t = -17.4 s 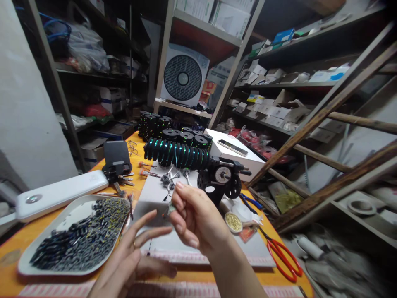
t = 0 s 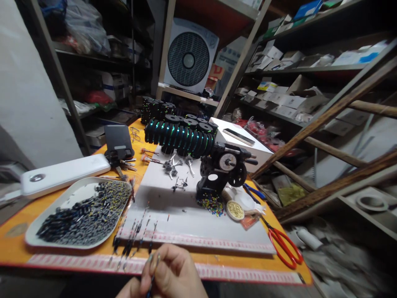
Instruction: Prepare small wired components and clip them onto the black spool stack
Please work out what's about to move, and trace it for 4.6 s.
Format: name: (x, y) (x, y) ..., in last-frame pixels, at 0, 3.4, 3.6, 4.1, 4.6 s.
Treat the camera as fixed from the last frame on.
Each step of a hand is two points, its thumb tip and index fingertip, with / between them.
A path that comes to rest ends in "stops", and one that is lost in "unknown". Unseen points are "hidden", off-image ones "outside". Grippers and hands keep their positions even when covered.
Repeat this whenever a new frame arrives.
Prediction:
thin black beaded wire component: (153, 280) (190, 211) (190, 221) (190, 218) hidden
right hand: (160, 263)/(153, 270) (200, 176)/(195, 205) (202, 175)/(198, 204) (201, 176)/(196, 204) (191, 182)/(172, 199)

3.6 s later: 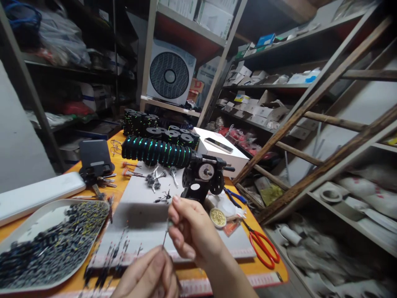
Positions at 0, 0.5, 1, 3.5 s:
right hand: (176, 190)/(175, 218) (176, 190)/(174, 218) (164, 198)/(149, 216) (176, 182)/(182, 215)

